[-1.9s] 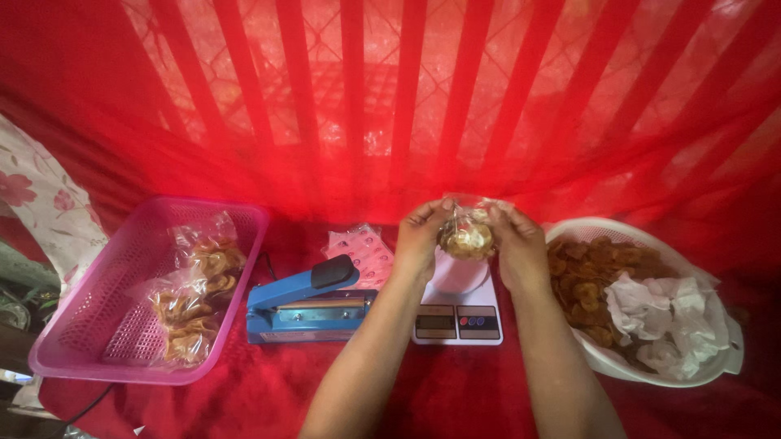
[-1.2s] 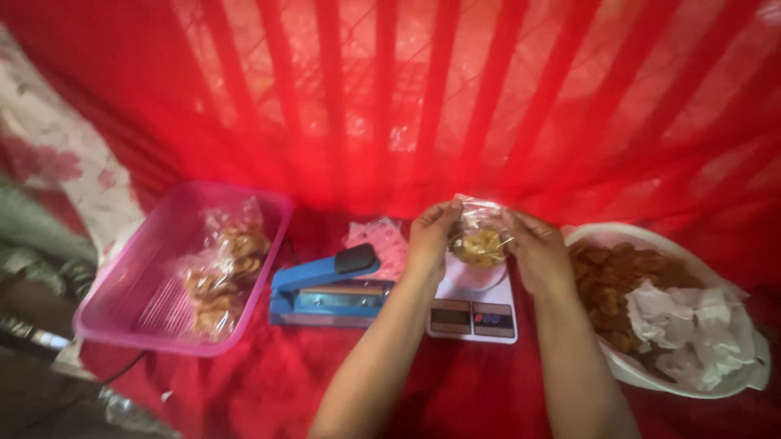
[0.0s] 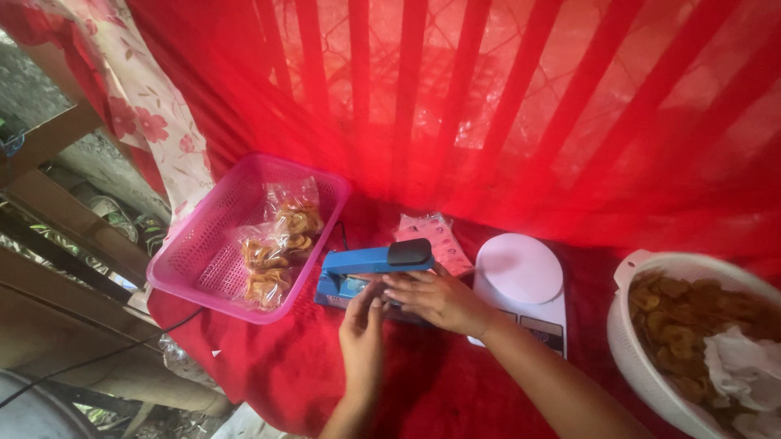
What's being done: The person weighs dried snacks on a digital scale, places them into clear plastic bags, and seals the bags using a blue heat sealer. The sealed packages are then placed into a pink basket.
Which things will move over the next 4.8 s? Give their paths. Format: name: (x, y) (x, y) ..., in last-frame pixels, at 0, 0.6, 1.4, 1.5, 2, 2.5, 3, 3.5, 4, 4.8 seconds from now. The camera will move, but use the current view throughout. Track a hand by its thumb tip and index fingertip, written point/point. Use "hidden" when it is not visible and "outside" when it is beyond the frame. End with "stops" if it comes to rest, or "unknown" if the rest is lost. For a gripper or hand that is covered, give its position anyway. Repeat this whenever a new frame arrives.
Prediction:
clear plastic bag of dried chips: (388, 290) hidden hidden hidden hidden (396, 284) (382, 253) stops
left hand: (374, 300)/(374, 282) (386, 299)/(374, 286) (388, 298)/(361, 277) (388, 298)/(360, 278) (390, 301)/(360, 279) (393, 303)/(361, 281) (394, 303)/(356, 281) (393, 305)/(354, 281) (372, 296)/(379, 302) (383, 294)/(388, 302)
right hand: (407, 306)/(389, 292) (397, 305)/(378, 273) (383, 293)/(358, 268) (383, 291)/(358, 269) (407, 299)/(383, 276) (431, 273)/(418, 253) (413, 280)/(400, 258) (421, 290)/(411, 270) stops

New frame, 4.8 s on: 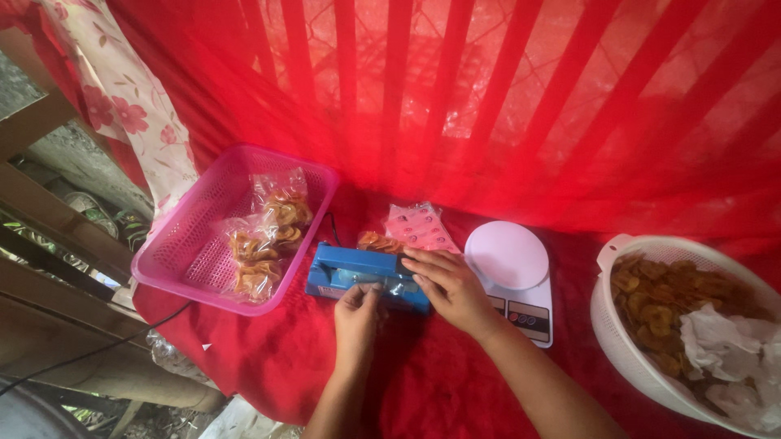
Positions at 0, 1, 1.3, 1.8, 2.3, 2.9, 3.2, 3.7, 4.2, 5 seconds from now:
clear plastic bag of dried chips: (378, 243) (382, 274) (375, 243) (380, 244) (382, 246) (381, 245) (381, 245) (381, 245) (426, 267) (544, 269)
left hand: (376, 284)/(381, 292) (380, 280)/(385, 287) (381, 281)/(387, 290) (381, 282)/(388, 288) (384, 284)/(390, 290) (388, 286)/(399, 292) (389, 284)/(397, 293) (388, 281)/(397, 287) (423, 270)/(435, 273) (535, 262)/(538, 244)
right hand: (416, 277)/(405, 260) (403, 257)/(384, 242) (412, 271)/(393, 251) (412, 282)/(402, 261) (411, 280)/(403, 263) (411, 280)/(403, 264) (411, 280)/(404, 263) (416, 278)/(403, 260) (455, 265)/(447, 221) (539, 261)/(526, 253)

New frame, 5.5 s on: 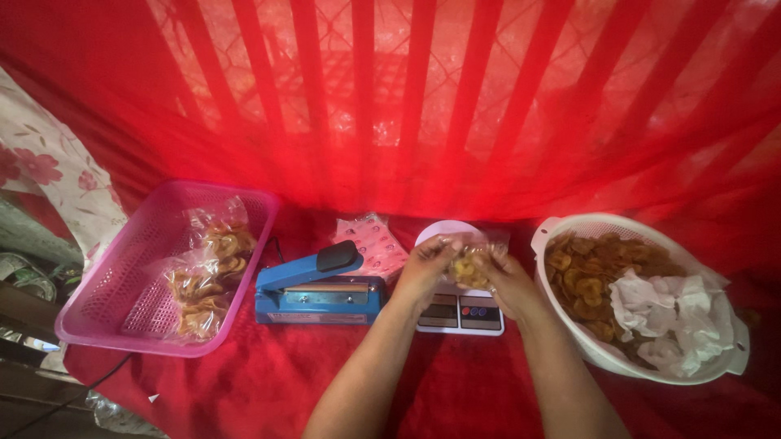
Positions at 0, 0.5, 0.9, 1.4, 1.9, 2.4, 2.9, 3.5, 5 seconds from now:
clear plastic bag of dried chips: (473, 262) (466, 256) (364, 246) (214, 244) stops
clear plastic bag: hidden hidden hidden hidden hidden (459, 235) (478, 232) (463, 255) (495, 230)
left hand: (460, 244)/(467, 238) (446, 237)/(455, 241) (316, 231)/(330, 227) (206, 193)/(165, 174) (394, 210)/(388, 183) (425, 191)/(434, 179) (451, 237)/(454, 234) (449, 240)/(453, 242) (483, 239)/(491, 224)
right hand: (477, 253)/(469, 255) (493, 243)/(483, 245) (518, 235)/(498, 243) (446, 271)/(442, 265) (393, 275)/(385, 250) (490, 227)/(483, 224) (512, 221)/(517, 210) (480, 240)/(487, 229) (580, 224)/(574, 221)

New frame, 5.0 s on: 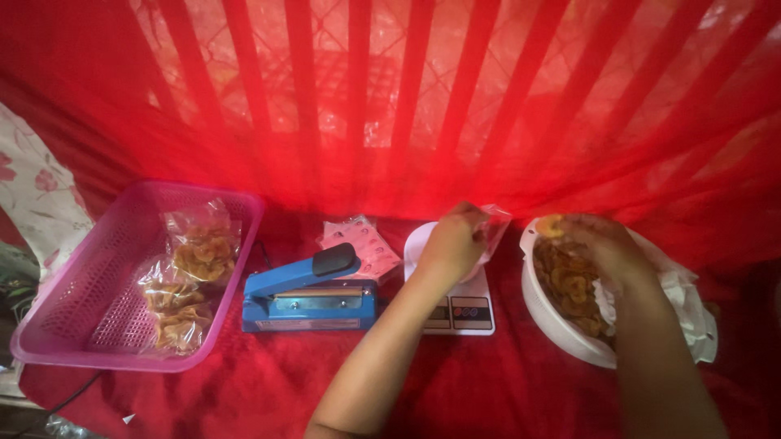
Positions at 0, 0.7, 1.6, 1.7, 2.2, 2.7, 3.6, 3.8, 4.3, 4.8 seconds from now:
clear plastic bag: (491, 230) (489, 239) (494, 248) (492, 246) (491, 237) (494, 239) (484, 236) (485, 234) (491, 238) (499, 244)
left hand: (479, 240)/(486, 225) (486, 236)/(490, 229) (491, 247)/(496, 234) (492, 245)/(491, 234) (478, 235)/(478, 227) (487, 241)/(489, 231) (476, 243)/(485, 226) (481, 236)/(481, 210) (484, 244)/(498, 231) (500, 252)/(508, 237)
right hand: (567, 224)/(561, 222) (509, 236)/(501, 223) (503, 232)/(496, 225) (503, 236)/(495, 224) (583, 272)/(577, 262) (571, 221)/(572, 222) (524, 215)/(527, 212) (572, 237)/(577, 242) (575, 251)/(577, 240) (576, 217)/(572, 218)

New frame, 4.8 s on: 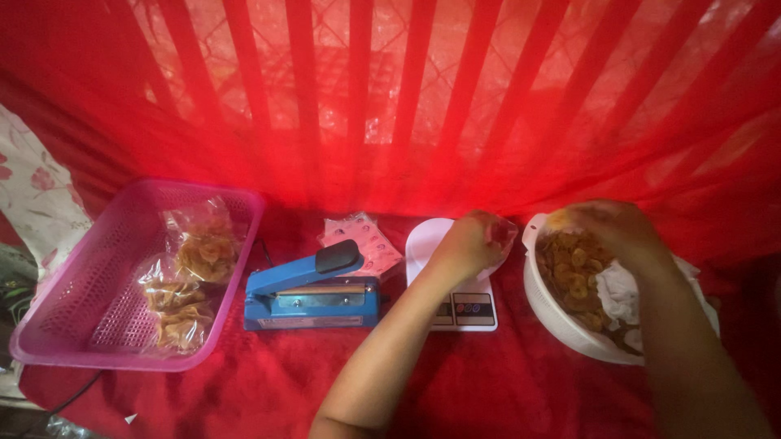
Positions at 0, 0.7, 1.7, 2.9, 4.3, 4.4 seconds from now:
clear plastic bag: (500, 240) (487, 232) (489, 231) (504, 245) (497, 234) (497, 233)
left hand: (502, 248)/(510, 233) (481, 235)/(491, 220) (489, 232)/(498, 220) (510, 249)/(506, 232) (492, 241)/(503, 227) (490, 240)/(497, 232)
right hand: (577, 213)/(573, 214) (541, 267)/(539, 252) (585, 246)/(575, 244) (515, 224)/(514, 217) (554, 260)/(557, 252) (564, 254)/(563, 249)

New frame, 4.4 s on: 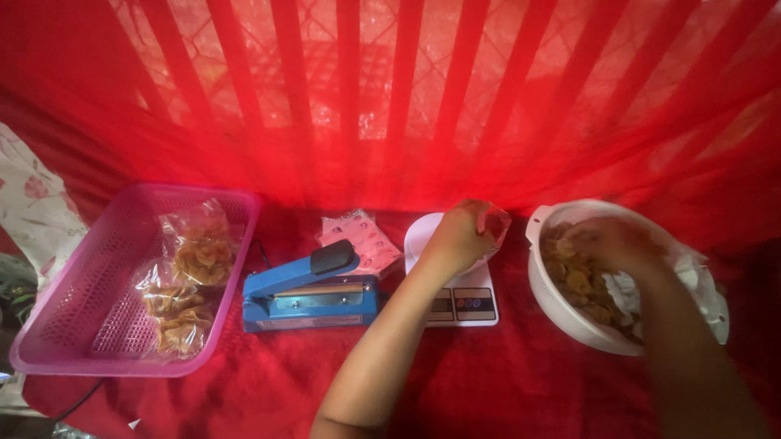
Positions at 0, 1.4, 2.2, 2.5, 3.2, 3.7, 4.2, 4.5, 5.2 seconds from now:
small bunch of dried chips: hidden (515, 204) (509, 207) (503, 237) hidden hidden hidden hidden hidden
round dried chip: hidden hidden hidden hidden hidden hidden (558, 218) (529, 224) (492, 222)
left hand: (487, 235)/(494, 227) (510, 224)/(507, 216) (496, 221)/(500, 210) (494, 219)/(503, 213) (477, 218)/(474, 196) (481, 233)/(491, 214) (488, 234)/(488, 231) (506, 242)/(513, 231) (490, 226)/(498, 216)
right hand: (565, 245)/(564, 240) (516, 216)/(515, 194) (513, 206)/(511, 203) (507, 208)/(504, 204) (524, 190)/(521, 189) (557, 231)/(554, 232) (571, 212)/(565, 215) (541, 213)/(536, 210) (596, 217)/(610, 218)

